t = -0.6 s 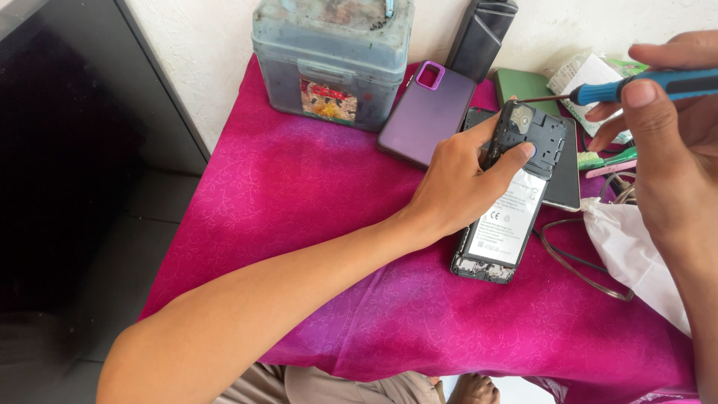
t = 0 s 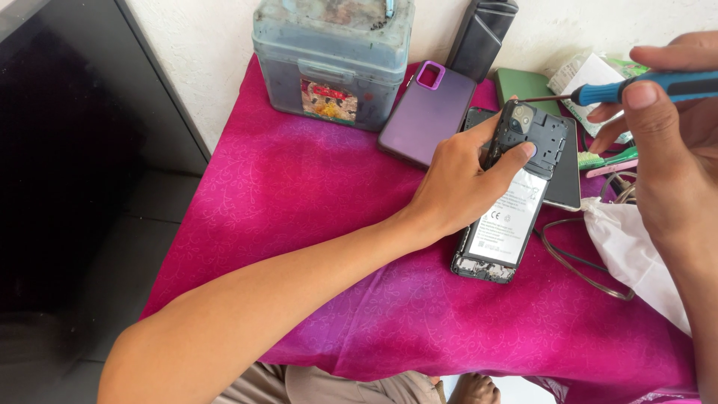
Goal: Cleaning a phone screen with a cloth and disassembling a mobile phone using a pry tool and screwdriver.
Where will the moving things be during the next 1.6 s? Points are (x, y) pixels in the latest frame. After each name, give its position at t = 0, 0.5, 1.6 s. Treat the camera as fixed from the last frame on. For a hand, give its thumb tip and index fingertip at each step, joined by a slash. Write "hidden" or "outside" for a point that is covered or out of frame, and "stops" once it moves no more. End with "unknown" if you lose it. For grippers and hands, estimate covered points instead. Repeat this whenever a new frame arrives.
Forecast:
left hand: (527, 145)/(534, 134) (528, 145)/(534, 128) (527, 145)/(532, 114)
right hand: (636, 82)/(642, 57) (631, 83)/(645, 49) (705, 73)/(685, 60)

